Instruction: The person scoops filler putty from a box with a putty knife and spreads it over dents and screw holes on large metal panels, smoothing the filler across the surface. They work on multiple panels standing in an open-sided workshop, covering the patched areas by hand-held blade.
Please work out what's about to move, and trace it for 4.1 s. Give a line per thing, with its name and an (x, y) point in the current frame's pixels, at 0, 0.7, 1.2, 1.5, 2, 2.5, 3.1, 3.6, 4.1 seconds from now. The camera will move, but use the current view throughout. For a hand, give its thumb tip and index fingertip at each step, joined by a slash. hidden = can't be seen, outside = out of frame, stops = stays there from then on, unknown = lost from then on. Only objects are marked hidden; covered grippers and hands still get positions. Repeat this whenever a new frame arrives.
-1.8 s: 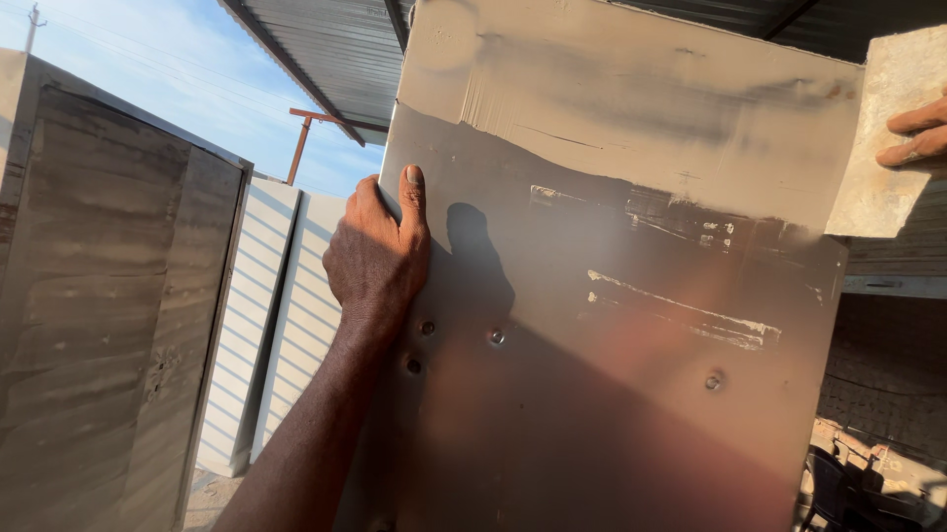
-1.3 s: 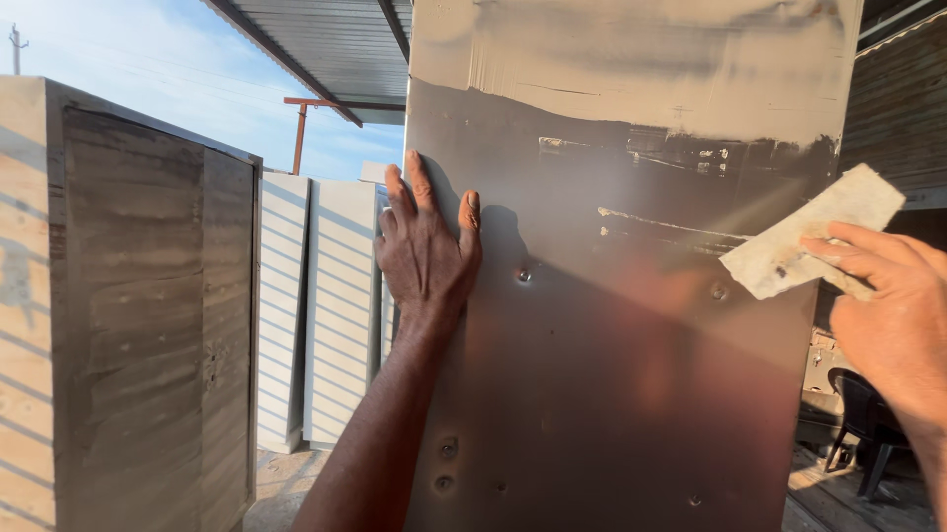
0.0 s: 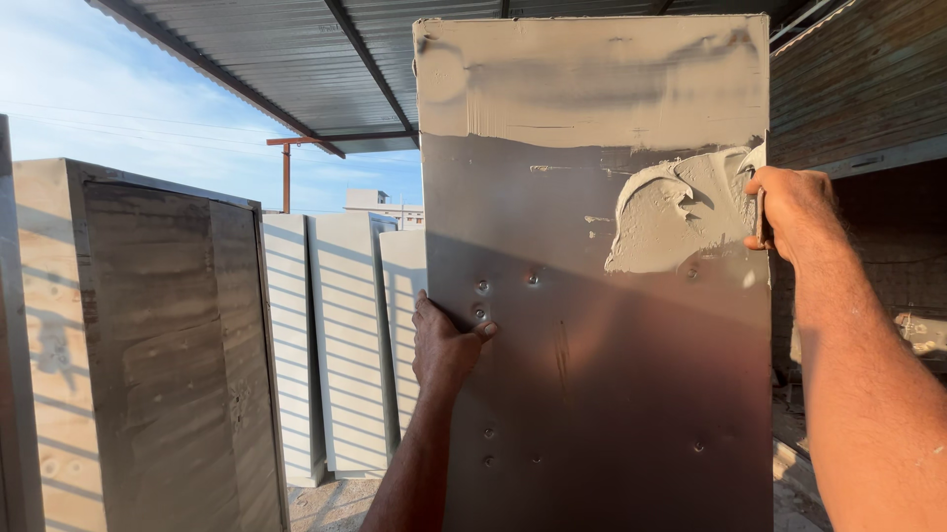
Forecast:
wide-blade putty knife: (759, 199) (599, 187) (440, 193) (307, 188) (634, 319) (419, 178) (424, 176) (533, 157) (749, 155)
left hand: (497, 329)/(416, 294) (471, 339)/(422, 296) (440, 341)/(428, 304) (429, 349)/(428, 328) (435, 320)/(408, 295) (406, 279)/(426, 297) (406, 279)/(427, 295) (414, 278)/(432, 296) (419, 278)/(438, 296)
right hand: (753, 186)/(757, 195) (564, 175)/(582, 191) (387, 191)/(437, 171) (294, 181)/(319, 201) (640, 369)/(618, 313) (464, 189)/(429, 204) (455, 190)/(443, 207) (566, 177)/(542, 189) (780, 174)/(742, 177)

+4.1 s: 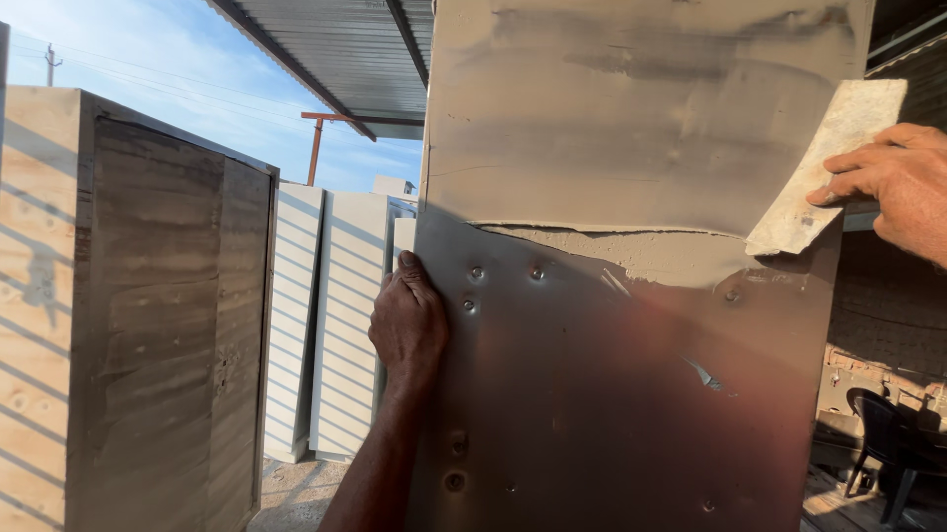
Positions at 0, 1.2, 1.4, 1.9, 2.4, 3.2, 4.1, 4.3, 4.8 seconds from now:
wide-blade putty knife: (829, 167) (761, 337) (647, 316) (807, 309) (753, 289) (432, 271) (599, 431) (517, 269) (409, 193)
left hand: (404, 254)/(427, 281) (465, 394)/(376, 309) (467, 385)/(374, 323) (472, 383)/(411, 350) (464, 399)/(411, 353) (404, 417)/(406, 363) (368, 350)/(391, 358) (368, 335)/(392, 363) (366, 340)/(391, 364)
right hand: (866, 195)/(816, 193) (735, 400)/(779, 351) (650, 342)/(673, 285) (785, 312)/(813, 284) (708, 289)/(744, 273) (371, 260)/(433, 230) (590, 489)/(591, 404) (571, 329)/(504, 316) (466, 230)/(423, 241)

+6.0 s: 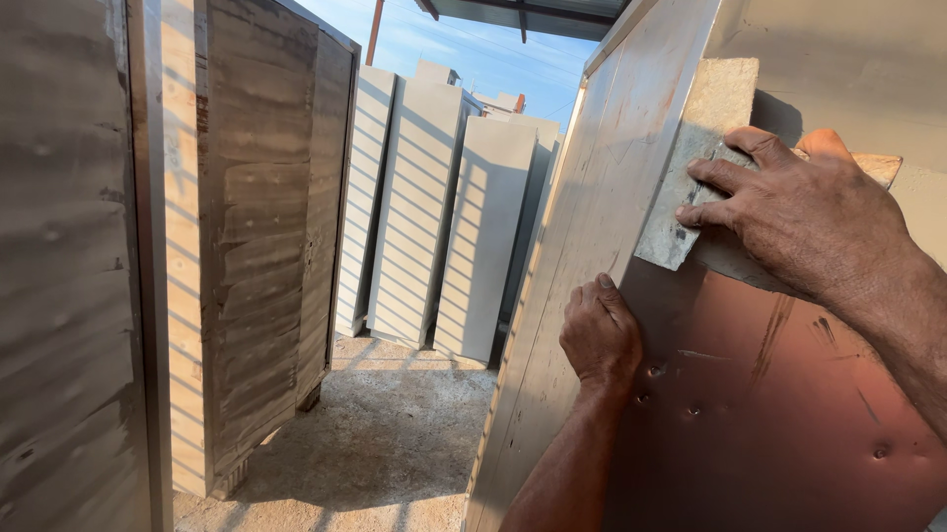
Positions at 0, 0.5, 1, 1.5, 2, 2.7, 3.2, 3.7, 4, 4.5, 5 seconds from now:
wide-blade putty knife: (706, 163) (851, 203) outside outside (872, 505) outside (901, 387) (691, 338) (594, 307) outside (699, 297)
left hand: (605, 278)/(612, 299) (606, 281)/(612, 304) (617, 283)/(615, 310) (653, 306)/(625, 295) (624, 372)/(598, 332) (632, 406)/(600, 386) (610, 434)/(598, 386) (583, 443)/(591, 376) (557, 472)/(560, 425) (578, 417)/(555, 362) (607, 417)/(591, 389)
right hand: (763, 210)/(697, 212) (919, 267)/(849, 252) outside outside outside/(837, 497) outside (854, 388)/(918, 364) (626, 306)/(705, 307) (538, 304)/(607, 278) outside/(779, 524) (752, 366)/(672, 347)

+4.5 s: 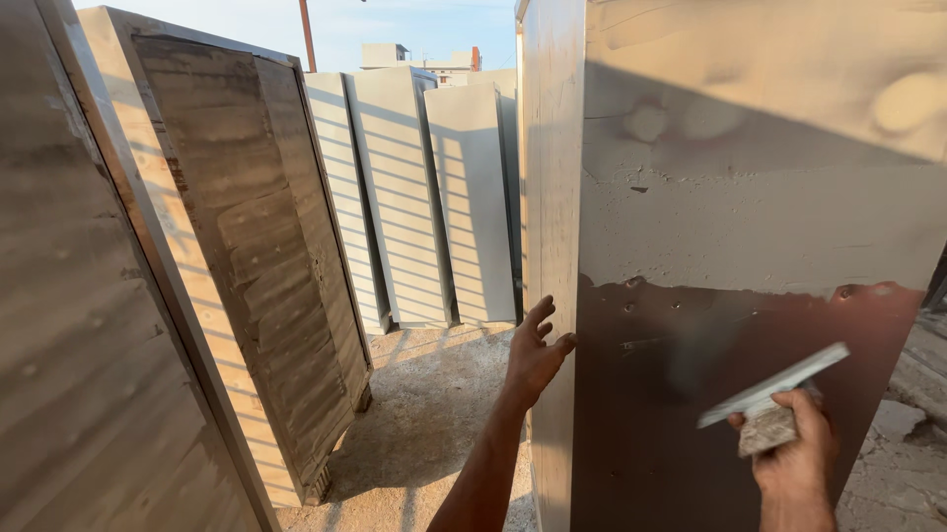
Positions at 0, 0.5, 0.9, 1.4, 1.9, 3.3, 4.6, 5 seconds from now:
wide-blade putty knife: (772, 396) (638, 207) (607, 213) (657, 213) (848, 221) (875, 331) (861, 324) (720, 328)
left hand: (577, 337)/(548, 298) (602, 329)/(584, 311) (600, 329)/(580, 307) (598, 331)/(571, 304) (601, 331)/(572, 304) (590, 380)/(573, 362) (591, 420)/(571, 372) (594, 421)/(577, 367)
right hand: (767, 383)/(770, 372) (692, 251)/(628, 255) (656, 263)/(606, 254) (694, 260)/(654, 256) (894, 263)/(829, 254) (857, 393)/(839, 352) (828, 339)/(870, 309) (679, 345)/(724, 312)

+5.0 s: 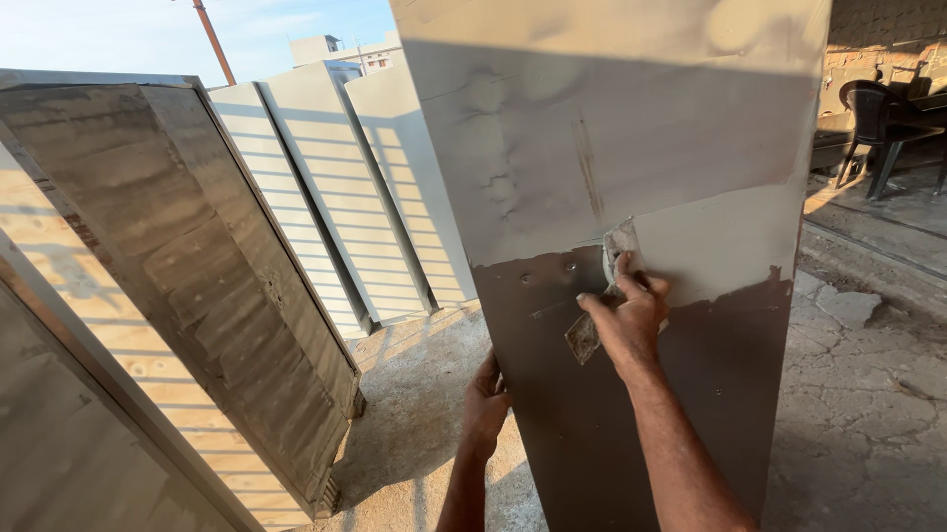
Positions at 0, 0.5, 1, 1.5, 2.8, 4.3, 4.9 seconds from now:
wide-blade putty knife: (618, 276) (485, 308) (614, 385) (505, 295) (644, 258) (716, 407) (779, 327)
left hand: (522, 390)/(500, 341) (503, 411)/(501, 370) (485, 402)/(468, 362) (520, 366)/(492, 338) (515, 366)/(492, 343) (523, 406)/(508, 392) (479, 332)/(484, 332)
right hand: (583, 301)/(622, 259) (429, 313)/(480, 280) (602, 401)/(631, 363) (532, 339)/(503, 326) (670, 300)/(636, 287) (710, 444)/(698, 406) (758, 350)/(770, 322)

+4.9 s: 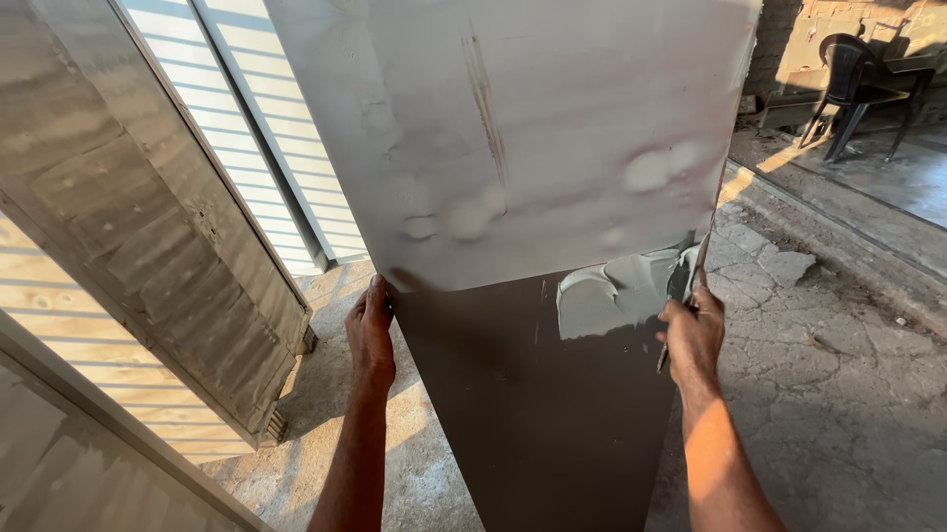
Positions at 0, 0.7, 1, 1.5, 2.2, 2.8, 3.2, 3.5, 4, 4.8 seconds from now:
wide-blade putty knife: (690, 288) (534, 311) (432, 331) (485, 396) (688, 270) (513, 293) (367, 338) (485, 406) (617, 349) (668, 358)
left hand: (374, 282)/(389, 281) (336, 270)/(388, 279) (305, 253)/(376, 271) (283, 255)/(349, 253) (322, 245)/(370, 249) (314, 234)/(372, 246) (301, 232)/(370, 248) (310, 291)/(375, 289) (362, 339)/(397, 325) (358, 324)/(388, 314)
right hand: (666, 310)/(683, 282) (498, 332)/(538, 296) (384, 336)/(436, 309) (456, 411)/(494, 387) (670, 284)/(686, 259) (499, 321)/(517, 287) (363, 374)/(380, 334) (474, 437)/(488, 395) (604, 383)/(597, 356) (648, 380)/(680, 348)

